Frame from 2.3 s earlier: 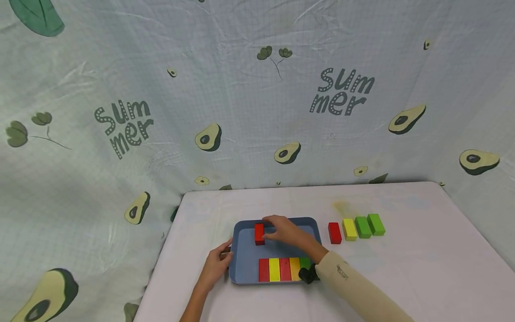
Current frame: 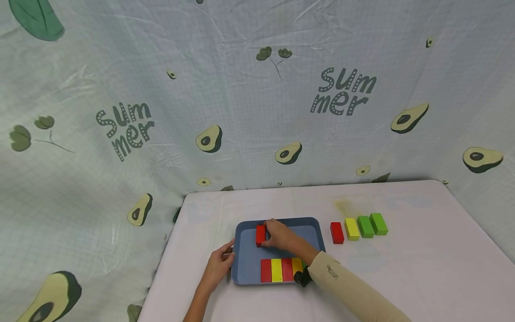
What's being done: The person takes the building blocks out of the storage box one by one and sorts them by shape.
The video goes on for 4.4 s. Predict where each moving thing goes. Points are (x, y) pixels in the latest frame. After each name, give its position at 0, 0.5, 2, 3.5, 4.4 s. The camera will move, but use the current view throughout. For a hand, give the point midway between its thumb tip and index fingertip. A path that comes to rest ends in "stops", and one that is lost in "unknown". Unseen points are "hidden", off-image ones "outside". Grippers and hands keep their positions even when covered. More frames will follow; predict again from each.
red wooden block: (261, 235) (262, 236) (283, 234) (303, 225) (308, 225)
right hand: (259, 237) (260, 237) (281, 234) (301, 225) (306, 225)

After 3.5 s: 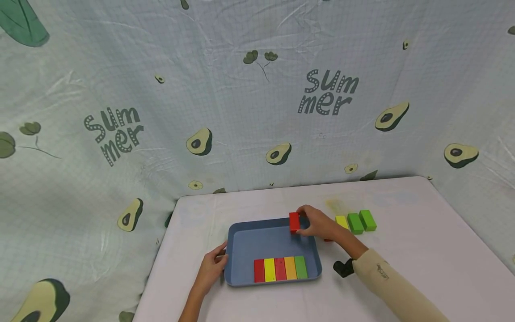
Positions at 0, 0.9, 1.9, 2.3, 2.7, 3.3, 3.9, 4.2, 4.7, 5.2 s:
red wooden block: (295, 223) (298, 223) (313, 219) (322, 217) (332, 215) (350, 214) (363, 210) (369, 210) (379, 214) (383, 219)
right hand: (293, 223) (297, 223) (313, 220) (322, 218) (333, 216) (349, 214) (363, 211) (368, 211) (377, 214) (381, 220)

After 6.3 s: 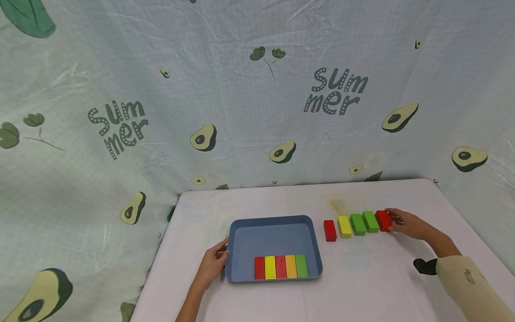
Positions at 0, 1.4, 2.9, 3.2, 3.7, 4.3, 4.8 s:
green wooden block: (302, 266) (302, 266) (302, 266) (301, 264) (301, 263) (300, 260) (304, 250)
right hand: (383, 221) (308, 234) (298, 262) (299, 261) (300, 263) (297, 261) (302, 252)

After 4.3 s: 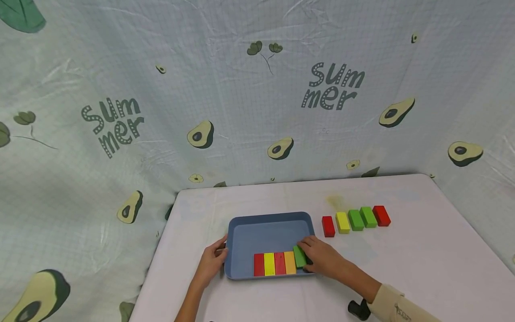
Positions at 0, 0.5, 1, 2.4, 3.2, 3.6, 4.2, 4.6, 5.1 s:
green wooden block: (299, 256) (303, 246) (315, 241) (327, 253) (325, 251) stops
right hand: (297, 257) (301, 248) (313, 242) (325, 254) (294, 250) (289, 257) stops

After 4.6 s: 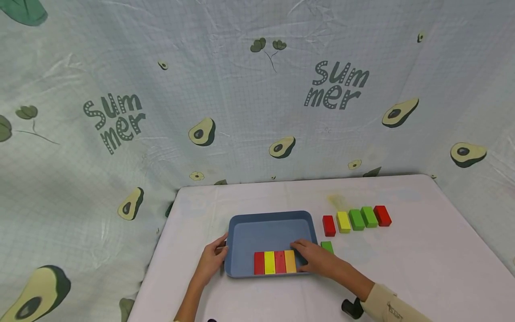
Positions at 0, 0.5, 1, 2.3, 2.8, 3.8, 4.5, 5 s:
orange wooden block: (291, 261) (290, 259) (290, 259) (302, 249) (308, 244) (327, 240) (342, 250) (346, 251)
right hand: (289, 259) (289, 259) (287, 260) (298, 250) (303, 245) (325, 240) (339, 248) (343, 251)

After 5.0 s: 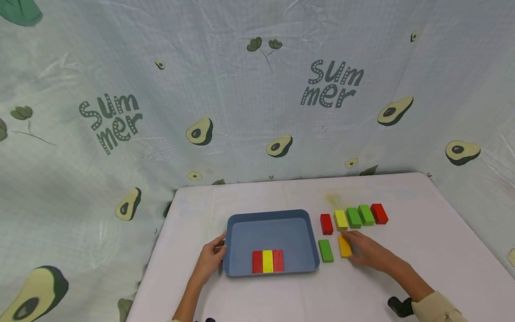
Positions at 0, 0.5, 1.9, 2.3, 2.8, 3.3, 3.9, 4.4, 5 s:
right hand: (341, 247) (337, 244) (297, 238) (291, 241) (282, 250) (276, 257) (273, 258) (277, 259) (279, 258)

